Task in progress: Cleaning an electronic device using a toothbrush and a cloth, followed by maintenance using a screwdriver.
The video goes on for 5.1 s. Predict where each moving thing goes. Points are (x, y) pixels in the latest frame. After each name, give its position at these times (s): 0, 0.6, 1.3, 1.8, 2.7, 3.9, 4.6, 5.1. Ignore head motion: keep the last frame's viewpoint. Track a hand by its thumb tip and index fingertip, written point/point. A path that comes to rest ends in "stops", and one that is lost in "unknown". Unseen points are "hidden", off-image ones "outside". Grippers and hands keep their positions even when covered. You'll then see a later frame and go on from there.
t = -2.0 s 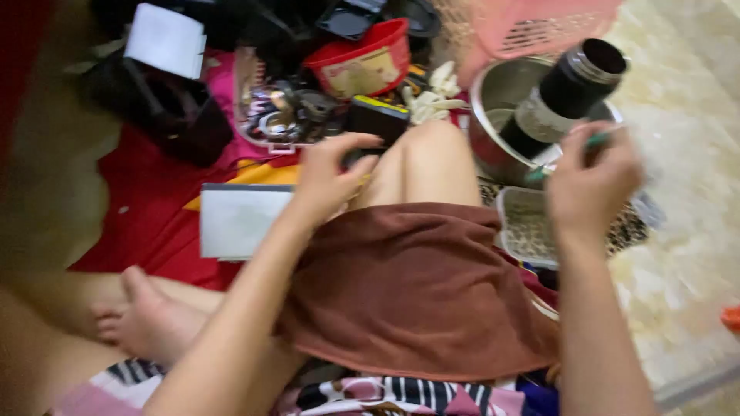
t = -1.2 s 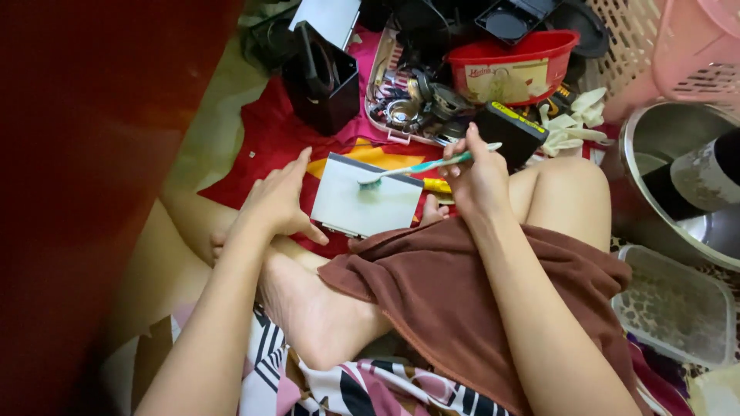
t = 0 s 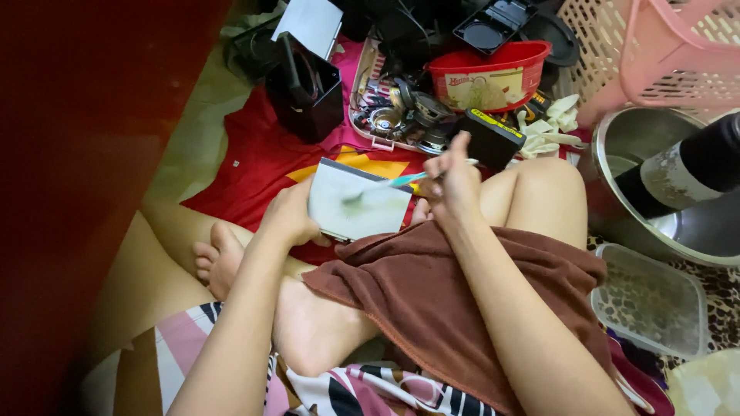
teal and white toothbrush: (405, 181) (408, 173) (393, 173) (389, 194) (377, 201) (395, 187) (423, 163) (413, 164)
silver and black box speaker: (358, 205) (358, 206) (347, 214) (340, 215) stops
left hand: (328, 248)/(323, 189) (323, 249)/(323, 169) (332, 263)/(301, 187) (323, 269)/(302, 182) (318, 265)/(305, 191) stops
right hand: (468, 129)/(444, 168) (475, 130)/(442, 160) (442, 131)/(416, 155) (430, 132)/(411, 173) (409, 136)/(398, 179) (452, 138)/(420, 156) (466, 118)/(445, 138) (450, 125)/(433, 142)

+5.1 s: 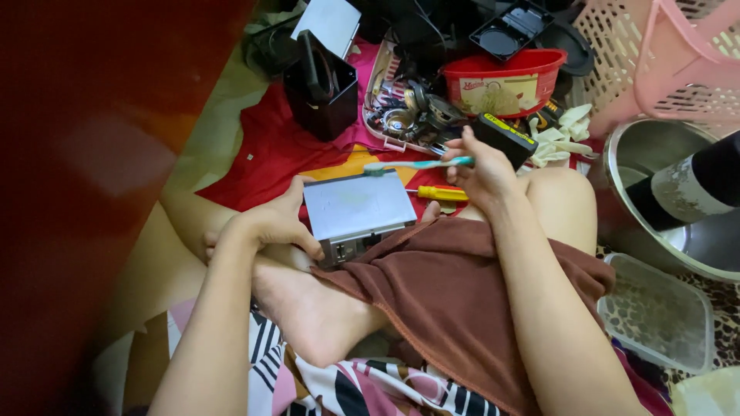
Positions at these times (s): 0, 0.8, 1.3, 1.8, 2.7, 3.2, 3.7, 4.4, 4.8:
teal and white toothbrush: (428, 164) (443, 162) (445, 163) (458, 186) (457, 177) (404, 170) (402, 171) (401, 175) (410, 160)
left hand: (327, 260)/(316, 187) (325, 263)/(311, 188) (326, 260)/(313, 188) (326, 261)/(312, 187) (325, 260)/(314, 186) (326, 260)/(316, 189) (326, 257)/(316, 186) (333, 261)/(320, 189) (351, 256)/(328, 190)
right hand: (466, 127)/(448, 143) (488, 120)/(465, 132) (495, 123)/(469, 135) (504, 126)/(474, 139) (506, 119)/(471, 136) (441, 128)/(420, 140) (422, 157)/(419, 149) (422, 159)/(416, 149) (438, 144)/(435, 139)

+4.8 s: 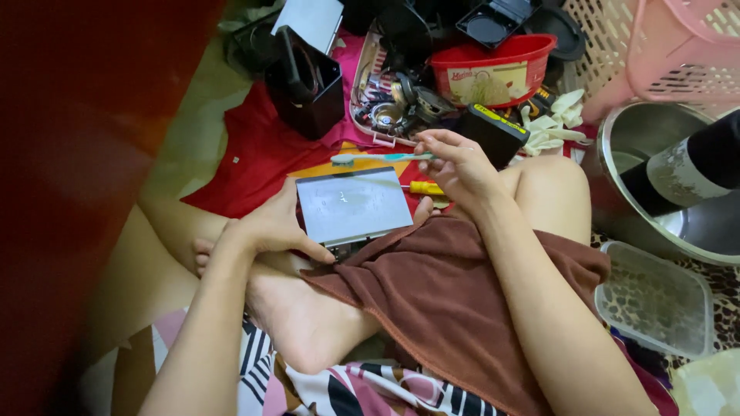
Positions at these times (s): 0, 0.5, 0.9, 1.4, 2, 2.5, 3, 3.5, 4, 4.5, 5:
teal and white toothbrush: (397, 157) (415, 132) (413, 142) (411, 148) (410, 152) (423, 151) (445, 133) (436, 134) (436, 135) (444, 154) (437, 166)
silver and black box speaker: (353, 208) (363, 192) (350, 190) (353, 182) (354, 189) (355, 183) (359, 184) (353, 203) (351, 205) (345, 198) (345, 198)
left hand: (337, 260)/(313, 192) (328, 242)/(333, 151) (321, 252)/(314, 155) (308, 232)/(323, 145) (343, 227)/(318, 123) (354, 177)/(337, 138) (369, 246)/(397, 151) (361, 262)/(383, 168) (358, 255)/(366, 172) (368, 240)/(348, 160) (367, 236)/(348, 161)
right hand: (424, 139)/(421, 134) (453, 124)/(452, 119) (452, 125)/(450, 120) (444, 133)/(440, 126) (435, 138)/(433, 131) (452, 137)/(448, 131) (480, 131)/(477, 126) (471, 127)/(468, 122) (470, 128)/(468, 122) (505, 118)/(470, 129) (501, 117)/(457, 135)

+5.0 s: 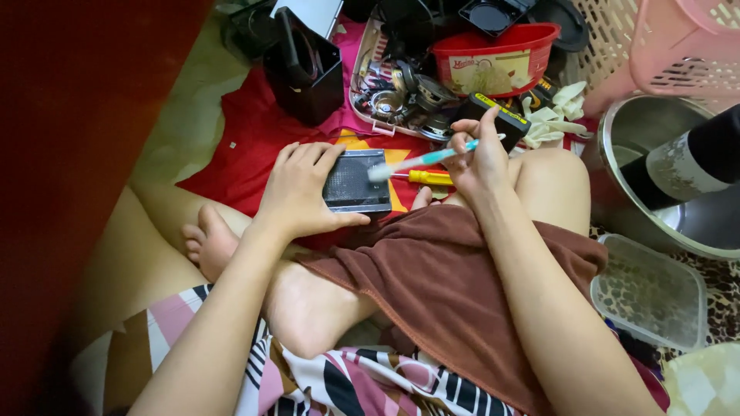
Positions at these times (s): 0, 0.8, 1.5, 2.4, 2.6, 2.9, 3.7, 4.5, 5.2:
teal and white toothbrush: (435, 156) (422, 160) (416, 160) (398, 153) (382, 164) (385, 161) (382, 161) (389, 152) (389, 150)
left hand: (363, 225)/(345, 147) (363, 227)/(340, 148) (371, 224)/(330, 129) (310, 230)/(298, 148) (314, 231)/(299, 146) (316, 229)/(297, 155) stops
right hand: (501, 107)/(456, 124) (478, 103)/(437, 127) (464, 106)/(432, 130) (439, 111)/(415, 125) (414, 126)/(396, 137) (416, 129)/(400, 134) (407, 142)/(395, 136) (413, 135)/(404, 129) (413, 136)/(404, 128)

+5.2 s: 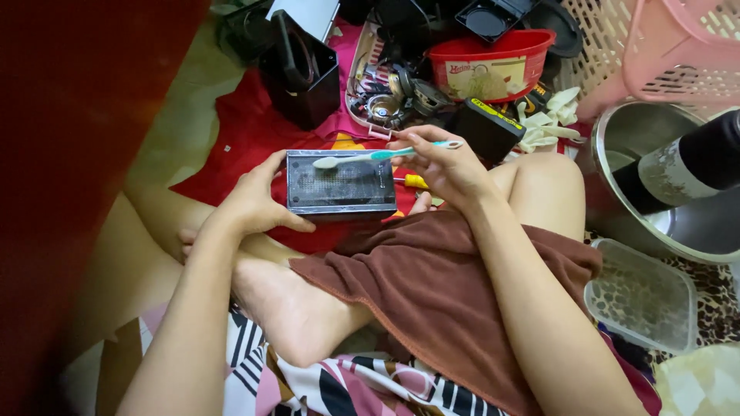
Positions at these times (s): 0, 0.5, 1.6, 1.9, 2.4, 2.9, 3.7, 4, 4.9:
teal and white toothbrush: (387, 154) (388, 157) (381, 157) (381, 164) (383, 169) (386, 164) (357, 172) (361, 183) (349, 137)
right hand: (411, 139)/(403, 132) (411, 141)/(403, 133) (406, 139)/(399, 133) (401, 143)/(395, 139) (400, 148)/(397, 146) (404, 146)/(401, 142) (372, 150)/(369, 147) (372, 162)/(371, 160) (359, 120)/(357, 116)

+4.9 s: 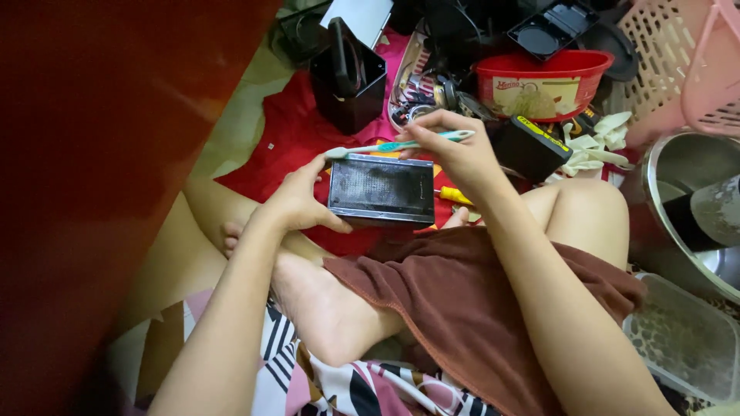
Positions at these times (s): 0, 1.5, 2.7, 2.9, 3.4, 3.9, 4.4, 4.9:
teal and white toothbrush: (398, 144) (473, 166) (465, 173) (517, 169) (515, 152) (515, 139) (428, 172) (418, 158)
silver and black box speaker: (382, 191) (374, 187) (376, 186) (378, 188) (373, 188) (398, 188) (369, 191) (362, 187)
left hand: (350, 234)/(338, 155) (362, 204)/(332, 164) (358, 178)/(339, 166) (357, 179)/(331, 151) (433, 230)/(419, 150) (407, 220)/(391, 130) (358, 232)/(349, 139) (351, 236)/(346, 135)
right hand: (411, 129)/(408, 124) (513, 133)/(494, 150) (489, 136)/(478, 159) (558, 130)/(542, 153) (574, 139)/(547, 148) (572, 132)/(550, 143) (487, 140)/(460, 166) (452, 146)/(449, 154)

